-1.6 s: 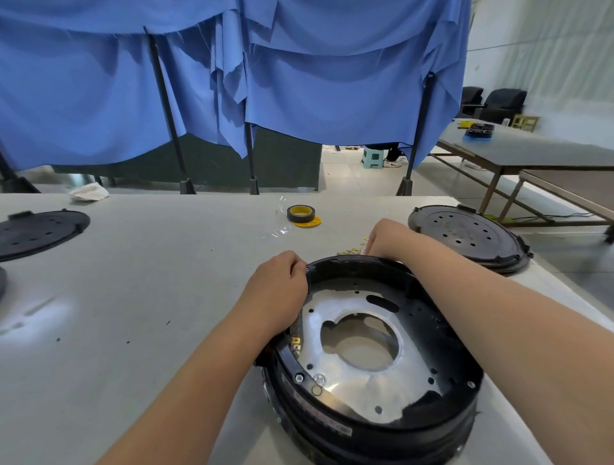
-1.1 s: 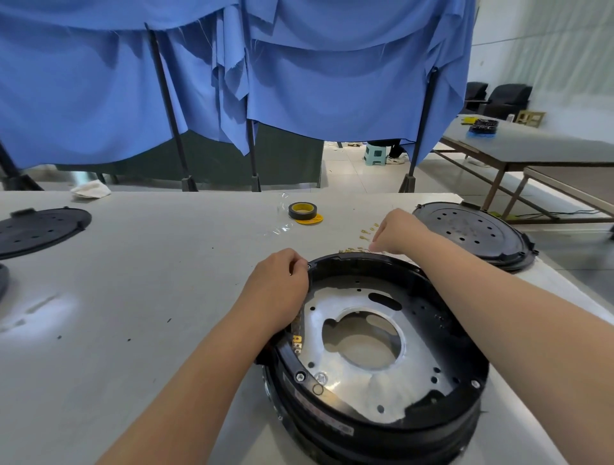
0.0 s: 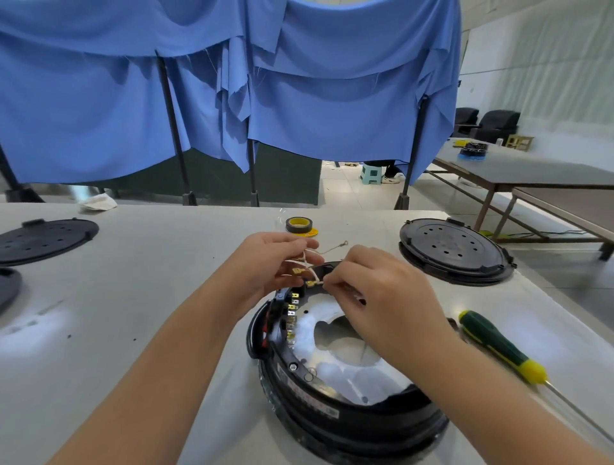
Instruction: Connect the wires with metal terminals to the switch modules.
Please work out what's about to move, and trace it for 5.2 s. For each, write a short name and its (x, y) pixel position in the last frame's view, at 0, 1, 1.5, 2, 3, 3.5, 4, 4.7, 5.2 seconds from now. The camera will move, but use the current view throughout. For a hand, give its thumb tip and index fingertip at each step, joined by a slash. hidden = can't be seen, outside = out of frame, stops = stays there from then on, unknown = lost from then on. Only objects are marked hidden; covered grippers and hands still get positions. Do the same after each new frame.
white wire harness with brass terminals: (309, 268) (324, 329) (323, 340) (332, 347) (324, 342) stops
left hand: (305, 240)/(318, 247) (340, 292)/(344, 286) (289, 275)/(289, 280) (275, 295)/(281, 282) (273, 305)/(280, 281) stops
right hand: (329, 282)/(333, 286) (340, 305)/(328, 302) (333, 306)/(327, 309) (303, 313)/(310, 317) (299, 303)/(305, 310) (299, 305)/(303, 311) (297, 304)/(300, 309) (294, 304)/(295, 311) (306, 310)/(317, 316)

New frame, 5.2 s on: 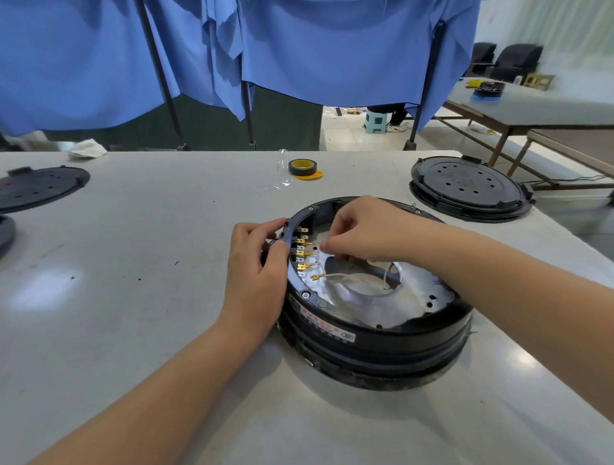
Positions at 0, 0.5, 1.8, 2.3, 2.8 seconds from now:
white wire harness with brass terminals: (334, 272) (338, 282) stops
right hand: (315, 245)/(327, 250) (303, 267)/(316, 282) (303, 265)/(317, 278) (299, 265)/(316, 274) (304, 277)/(319, 270)

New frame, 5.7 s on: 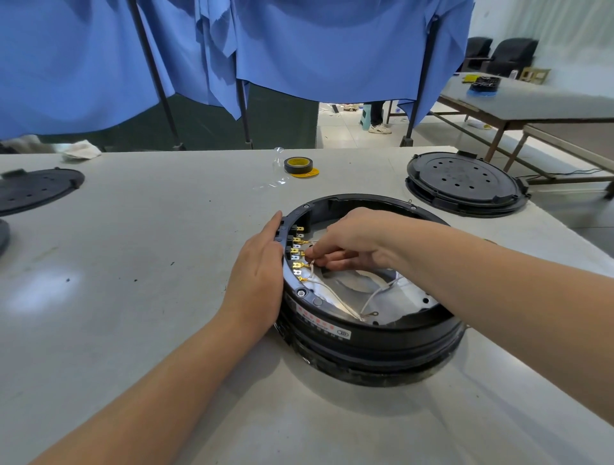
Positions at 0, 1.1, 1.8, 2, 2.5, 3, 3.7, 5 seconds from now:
white wire harness with brass terminals: (328, 286) (328, 287) (328, 287) (330, 286) (348, 285) (383, 285) (390, 285) (388, 287)
left hand: (272, 242)/(278, 211) (273, 243)/(278, 211) (276, 244)/(279, 220) (279, 241)/(282, 210) (295, 222)/(308, 194) (421, 245)/(424, 247) (431, 250)/(430, 253) (433, 251)/(434, 254)
right hand: (306, 256)/(311, 254) (298, 253)/(302, 257) (297, 253)/(310, 256) (298, 250)/(324, 252) (415, 206)/(422, 209) (462, 246)/(440, 208) (457, 238)/(436, 208) (457, 238)/(436, 208)

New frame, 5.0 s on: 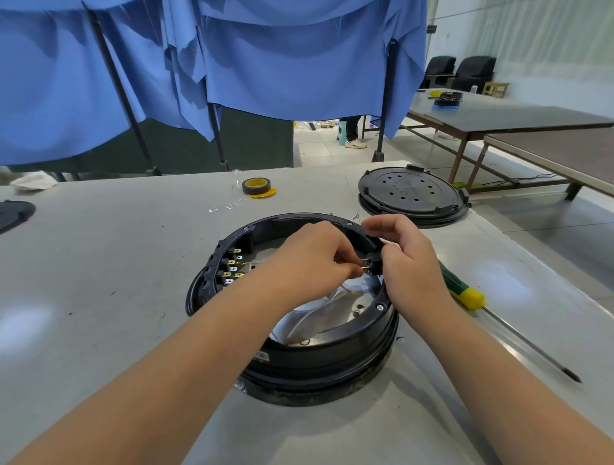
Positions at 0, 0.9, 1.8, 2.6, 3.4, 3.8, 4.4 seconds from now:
white wire harness with brass terminals: (324, 304) (318, 311) (290, 323) stops
white wire harness with brass terminals: hidden hidden hidden (323, 215) (317, 145) (276, 209) (267, 242)
left hand: (363, 266)/(366, 268) (363, 264)/(362, 270) (270, 225)/(269, 201) (255, 222)/(266, 205) (267, 222)/(271, 210) (237, 165)/(262, 204) (250, 238)/(257, 224)
right hand: (387, 251)/(365, 224) (385, 251)/(363, 223) (389, 212)/(376, 198) (327, 213)/(326, 215) (311, 146)/(310, 146) (267, 202)/(262, 202) (266, 228)/(264, 225)

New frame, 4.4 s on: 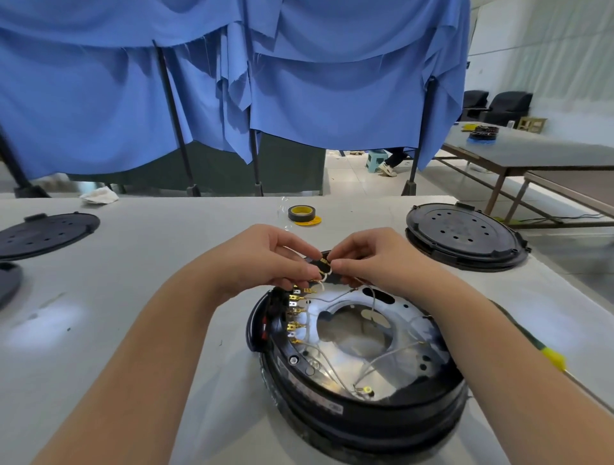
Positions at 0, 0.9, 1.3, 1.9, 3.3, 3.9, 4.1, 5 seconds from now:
white wire harness with brass terminals: (331, 278) (313, 308) (311, 311) (311, 313) (313, 324) (314, 318) (314, 317) (312, 327)
left hand: (317, 273)/(322, 259) (296, 278)/(277, 289) (293, 280)/(275, 290) (292, 278)/(276, 291) stops
right hand: (330, 264)/(327, 261) (314, 290)/(301, 290) (314, 292)/(302, 293) (311, 291)/(300, 291) (309, 304)/(300, 309) (313, 299)/(303, 303) (311, 299)/(302, 304) (298, 307)/(301, 309)

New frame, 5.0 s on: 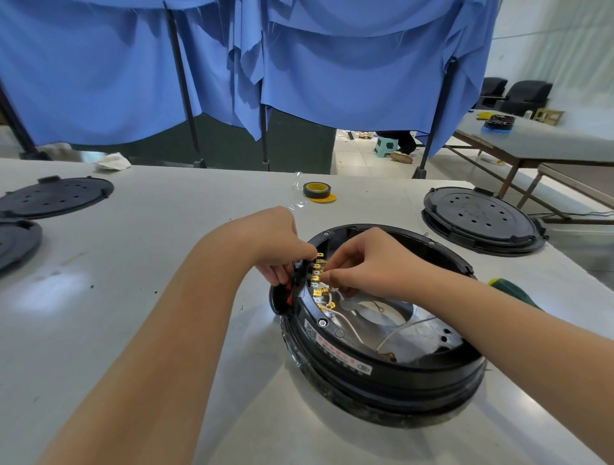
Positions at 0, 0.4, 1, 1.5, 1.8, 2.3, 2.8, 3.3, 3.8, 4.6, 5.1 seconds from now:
right hand: (320, 277)/(323, 279) (318, 276)/(322, 279) (326, 290)/(330, 273) (327, 291)/(323, 289) (323, 290)/(325, 290) (322, 288)/(327, 289) (321, 288)/(327, 290) (320, 288)/(327, 293) (321, 287)/(326, 289) (317, 310)/(324, 305) (320, 308)/(325, 305)

